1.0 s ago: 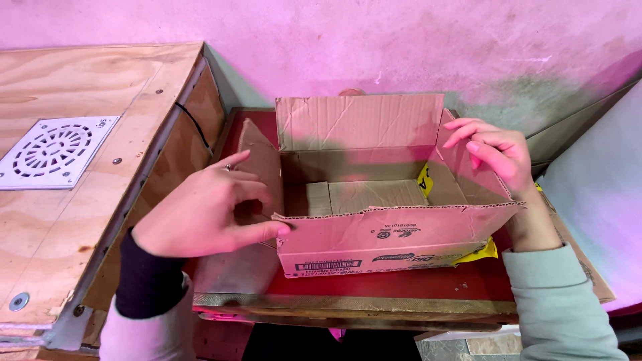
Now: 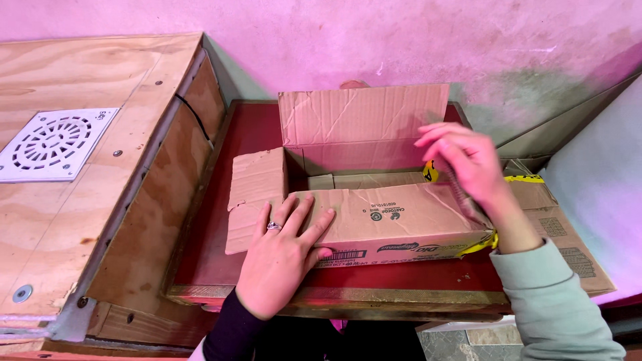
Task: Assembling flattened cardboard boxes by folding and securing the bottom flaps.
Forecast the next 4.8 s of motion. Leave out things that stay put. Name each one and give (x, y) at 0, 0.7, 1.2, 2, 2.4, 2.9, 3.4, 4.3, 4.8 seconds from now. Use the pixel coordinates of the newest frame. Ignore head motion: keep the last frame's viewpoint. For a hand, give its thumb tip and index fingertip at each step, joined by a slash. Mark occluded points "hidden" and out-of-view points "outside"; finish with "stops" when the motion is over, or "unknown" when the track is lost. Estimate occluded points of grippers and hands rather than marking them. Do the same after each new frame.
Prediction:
brown cardboard box with green print and yellow tape: (371, 201) (369, 200) (368, 198) (363, 202) (366, 209) (364, 214) (359, 217) (363, 215) (367, 215)
left hand: (331, 252)/(330, 210) (322, 238)/(293, 214) (290, 238)/(262, 194) (311, 222)/(333, 192) (308, 188)/(306, 166) (290, 180)/(290, 161) (297, 207)/(309, 190) (260, 182)/(270, 165) (253, 197)/(275, 197)
right hand: (439, 144)/(426, 160) (431, 175)/(423, 156) (425, 188)/(415, 166) (320, 220)/(337, 205) (316, 207)/(317, 191) (312, 213)/(305, 198) (315, 223)/(305, 208) (457, 187)/(431, 191) (472, 204)/(437, 205)

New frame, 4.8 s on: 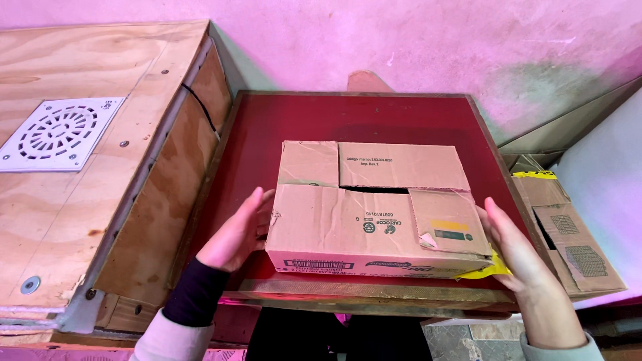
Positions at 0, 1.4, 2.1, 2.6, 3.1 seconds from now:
brown cardboard box with green print and yellow tape: (374, 211) outside (617, 233) (597, 228) (595, 220)
left hand: (259, 191)/(281, 191) (617, 149)/(604, 163) (593, 158)/(559, 159) (548, 169)/(524, 157) (490, 139)/(473, 147)
right hand: (485, 200)/(447, 201) outside outside (634, 291)/outside outside/(631, 311)

